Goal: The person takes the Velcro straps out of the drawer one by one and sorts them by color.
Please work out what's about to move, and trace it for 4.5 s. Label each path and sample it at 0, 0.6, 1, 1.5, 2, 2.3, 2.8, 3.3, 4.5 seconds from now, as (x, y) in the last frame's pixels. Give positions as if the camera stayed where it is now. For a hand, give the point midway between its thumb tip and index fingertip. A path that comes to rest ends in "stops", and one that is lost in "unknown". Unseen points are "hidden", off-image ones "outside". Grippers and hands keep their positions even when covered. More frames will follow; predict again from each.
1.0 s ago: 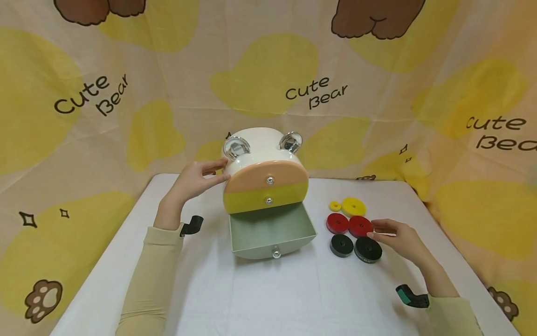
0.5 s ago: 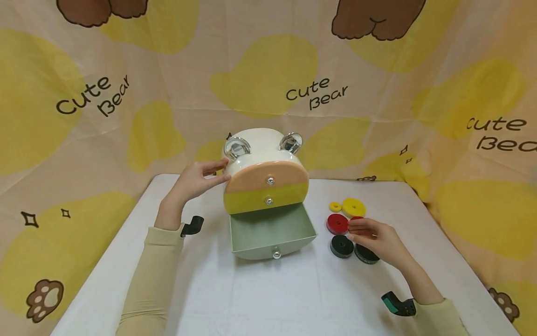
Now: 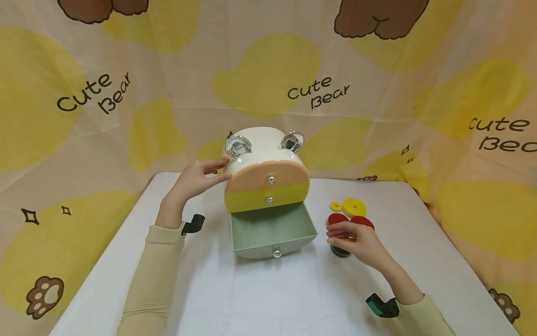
green drawer with silver knob: (274, 234) (274, 234) (274, 234) (273, 234) (273, 231) (272, 228) (270, 223) (269, 218) (265, 213)
right hand: (325, 236) (299, 249) (286, 257) (277, 259) (274, 255) (272, 249) (272, 238) (269, 228) (266, 220)

